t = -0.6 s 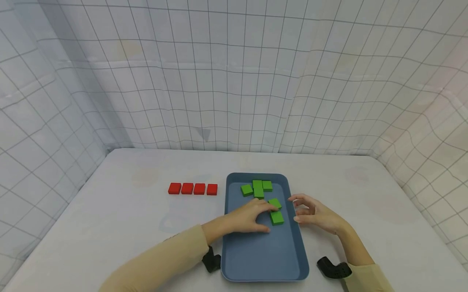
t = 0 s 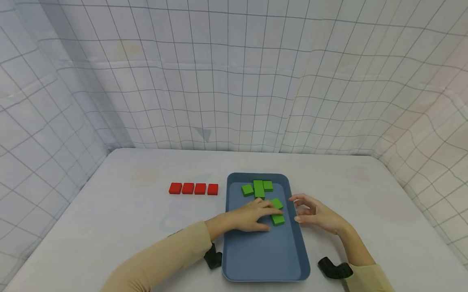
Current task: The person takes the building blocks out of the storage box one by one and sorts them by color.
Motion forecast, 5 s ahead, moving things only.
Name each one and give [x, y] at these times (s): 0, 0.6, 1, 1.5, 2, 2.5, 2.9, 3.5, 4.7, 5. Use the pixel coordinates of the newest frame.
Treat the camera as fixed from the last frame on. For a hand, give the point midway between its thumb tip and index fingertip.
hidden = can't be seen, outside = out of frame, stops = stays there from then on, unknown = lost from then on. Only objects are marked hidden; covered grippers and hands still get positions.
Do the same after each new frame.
green square block: [278, 219] [274, 221] [273, 220] [273, 221] [270, 220] [252, 213] [234, 208] [215, 212] [210, 222] [210, 222]
left hand: [270, 221] [266, 221] [265, 220] [265, 220] [261, 219] [243, 213] [225, 209] [206, 212] [201, 223] [201, 223]

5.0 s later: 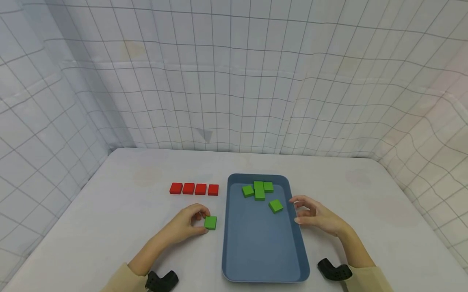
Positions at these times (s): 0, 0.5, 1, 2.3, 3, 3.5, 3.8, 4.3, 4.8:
left hand: [201, 223] [209, 204] [236, 193] [269, 202] [268, 204] stops

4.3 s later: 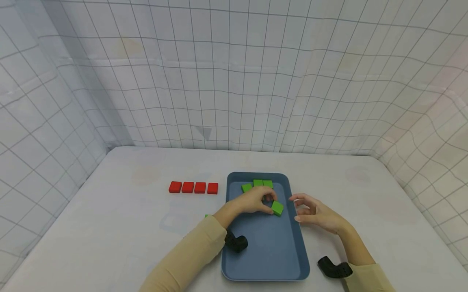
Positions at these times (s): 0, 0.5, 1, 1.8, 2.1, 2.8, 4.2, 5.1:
green square block: [277, 208] [279, 206] [269, 201] [238, 204] [223, 206] [196, 215] [195, 220] [197, 221]
left hand: [268, 207] [269, 205] [258, 200] [227, 205] [213, 207] [187, 216] [186, 219] [221, 185]

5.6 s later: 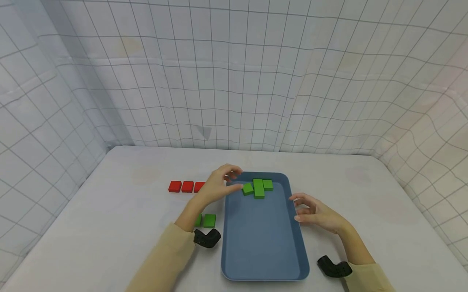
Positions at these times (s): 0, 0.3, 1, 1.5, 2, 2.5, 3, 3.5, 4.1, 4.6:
green square block: [248, 189] [248, 189] [248, 189] [248, 190] [250, 198] [251, 199] [249, 194] [243, 193] [221, 199] [201, 206]
left hand: [235, 180] [237, 180] [240, 187] [240, 189] [241, 198] [241, 198] [240, 194] [233, 194] [212, 200] [191, 207]

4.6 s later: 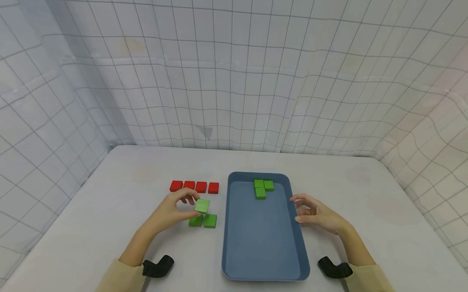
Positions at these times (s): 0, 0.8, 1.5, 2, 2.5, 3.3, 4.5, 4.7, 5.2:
green square block: [202, 206] [182, 214] [181, 218] stops
left hand: [193, 207] [172, 214] [172, 219] [172, 219] [173, 213] [215, 183] [253, 187] [255, 190] [253, 193]

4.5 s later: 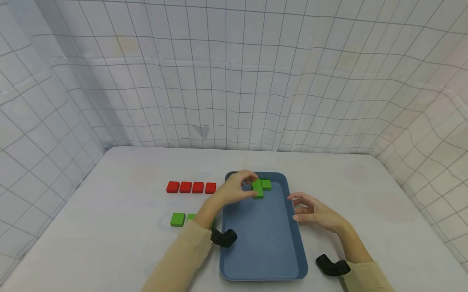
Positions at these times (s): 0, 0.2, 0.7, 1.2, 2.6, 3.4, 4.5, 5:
green square block: [258, 193] [258, 193] [258, 193] [261, 194] [263, 200] [264, 194] [226, 196] [197, 201]
left hand: [250, 186] [252, 190] [251, 192] [253, 195] [255, 199] [255, 195] [218, 197] [189, 203]

